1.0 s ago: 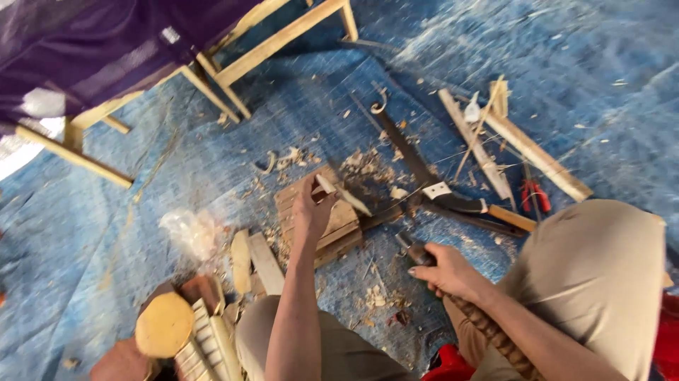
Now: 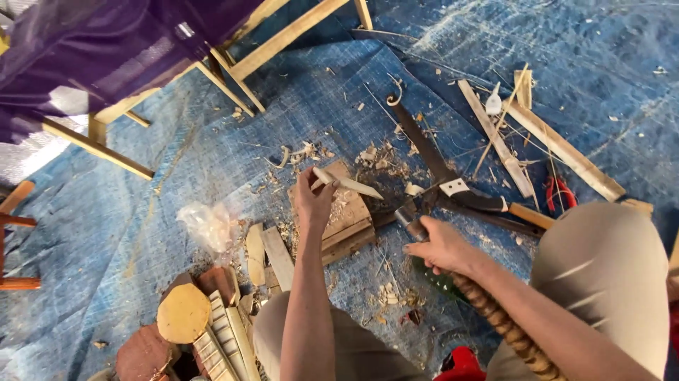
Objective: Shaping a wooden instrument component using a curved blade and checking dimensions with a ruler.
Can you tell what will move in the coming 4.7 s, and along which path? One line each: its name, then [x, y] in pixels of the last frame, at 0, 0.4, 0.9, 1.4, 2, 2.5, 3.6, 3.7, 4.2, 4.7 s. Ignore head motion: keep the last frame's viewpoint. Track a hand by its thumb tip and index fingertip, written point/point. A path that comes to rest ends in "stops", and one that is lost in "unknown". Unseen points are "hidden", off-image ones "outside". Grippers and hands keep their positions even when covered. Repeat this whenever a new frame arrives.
small pale angled wooden piece: [348, 184] [349, 181] [344, 178] [349, 180] [350, 176] [361, 162] [360, 189] stops
carving knife with long ribbed wooden handle: [433, 249] [417, 240] [405, 240] [415, 235] [412, 240] [437, 232] [426, 261] [430, 261] [427, 263] [425, 267]
left hand: [336, 180]/[312, 167] [336, 186]/[321, 171] [323, 187]/[314, 174] [324, 191]/[315, 178] [328, 185]/[320, 172] [339, 171]/[319, 151] [339, 197]/[326, 182] [335, 198]/[324, 185] stops
right hand: [408, 248]/[416, 238] [395, 245]/[408, 235] [387, 248]/[395, 241] [400, 244]/[402, 235] [399, 251]/[404, 244] [422, 239]/[428, 232] [414, 275]/[417, 268] [416, 272]/[419, 267] [416, 278]/[417, 268] [412, 279]/[414, 271]

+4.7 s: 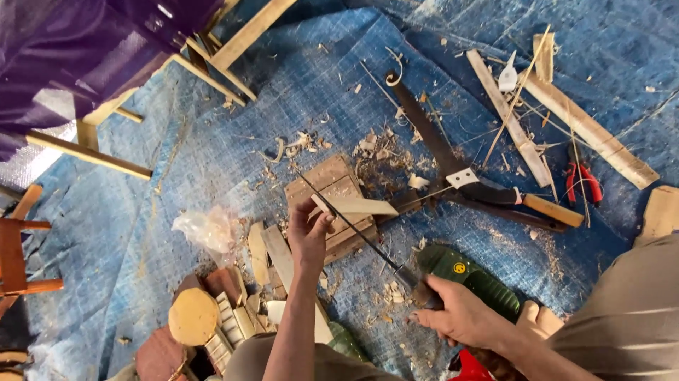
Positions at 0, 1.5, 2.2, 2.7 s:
left hand: [329, 215]/[317, 201] [327, 211]/[315, 197] [327, 211]/[315, 197] [330, 201]/[317, 184]

